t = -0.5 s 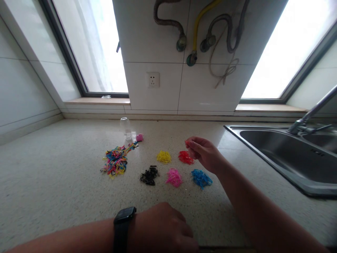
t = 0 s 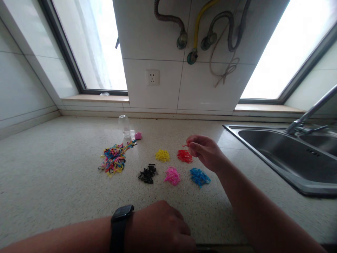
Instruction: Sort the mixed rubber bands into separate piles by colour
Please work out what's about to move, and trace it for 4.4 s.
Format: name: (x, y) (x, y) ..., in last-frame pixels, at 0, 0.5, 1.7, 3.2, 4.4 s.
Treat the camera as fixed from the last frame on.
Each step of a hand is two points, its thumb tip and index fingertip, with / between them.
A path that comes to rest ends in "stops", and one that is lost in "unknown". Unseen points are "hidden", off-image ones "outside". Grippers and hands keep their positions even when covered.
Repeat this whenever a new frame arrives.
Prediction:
left hand: outside/(180, 250) outside/(181, 249) outside/(184, 251) (133, 149)/(137, 150) (127, 149)/(127, 149)

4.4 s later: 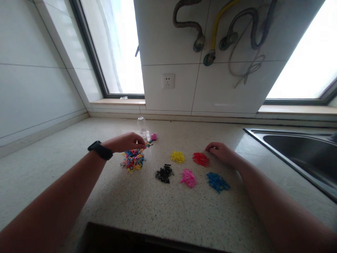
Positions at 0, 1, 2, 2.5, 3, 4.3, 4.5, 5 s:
pink rubber band: hidden (187, 157) (197, 165) (187, 176) hidden hidden hidden hidden
left hand: (146, 148)/(145, 149) (185, 159)/(186, 163) (194, 170)/(193, 170) (188, 180)/(186, 180) (188, 184)/(190, 179) (161, 144)/(163, 144) (142, 134)/(144, 133) (132, 136)/(132, 135)

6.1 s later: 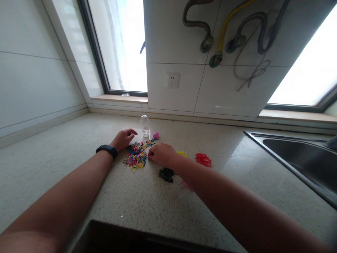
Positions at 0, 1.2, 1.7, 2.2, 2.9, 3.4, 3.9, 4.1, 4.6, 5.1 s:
blue rubber band: hidden (220, 148) (225, 145) (227, 149) hidden hidden hidden hidden hidden hidden
left hand: (136, 136)/(136, 133) (135, 137)/(136, 136) (135, 138)/(136, 136) (135, 138)/(136, 137) (135, 138)/(136, 137) (135, 138)/(136, 137) (134, 137)/(136, 137) (134, 137)/(136, 138) (136, 142)/(136, 142) (135, 141)/(134, 141)
right hand: (149, 158)/(149, 157) (220, 151)/(221, 152) (226, 146)/(225, 150) (228, 151)/(229, 154) (226, 177)/(227, 179) (222, 169)/(227, 177) (214, 157)/(219, 165) stops

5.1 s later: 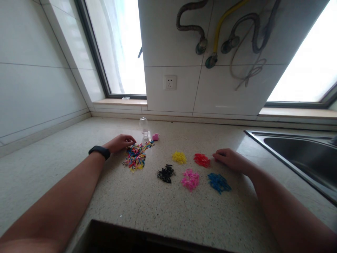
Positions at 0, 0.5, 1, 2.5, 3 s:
blue rubber band: hidden hidden (168, 139) (227, 190) hidden
left hand: (135, 143)/(135, 143) (140, 139)/(139, 140) (166, 139)/(166, 141) (223, 192)/(220, 196) (222, 197)/(225, 200)

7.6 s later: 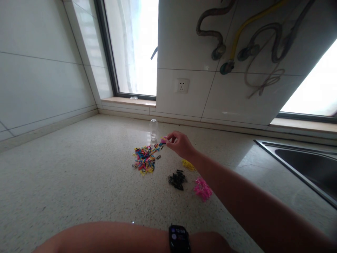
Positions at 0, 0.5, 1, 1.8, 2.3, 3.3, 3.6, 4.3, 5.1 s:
yellow rubber band: (165, 139) (197, 148) (213, 149) hidden hidden hidden hidden hidden hidden
black rubber band: (158, 157) (158, 157) (158, 157) (158, 157) (158, 157) (158, 157) (158, 157) (157, 156) (206, 151)
right hand: (166, 141)/(168, 142) (200, 149)/(198, 153) (214, 152)/(212, 156) (196, 166)/(196, 167) (203, 159)/(202, 160) (217, 148)/(213, 153) stops

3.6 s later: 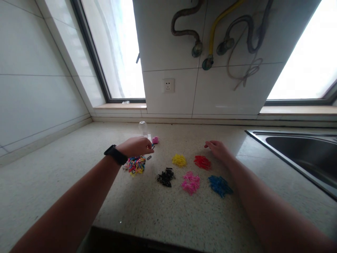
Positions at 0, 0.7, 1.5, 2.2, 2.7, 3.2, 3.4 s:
black rubber band: (149, 157) (148, 157) (180, 146) (179, 151) (181, 153) (178, 166) (179, 170)
left hand: (155, 151)/(149, 152) (149, 157)/(148, 154) (176, 151)/(175, 152) (177, 152)/(176, 154) (176, 157)/(175, 155) (173, 165)/(174, 163) (174, 168)/(174, 165)

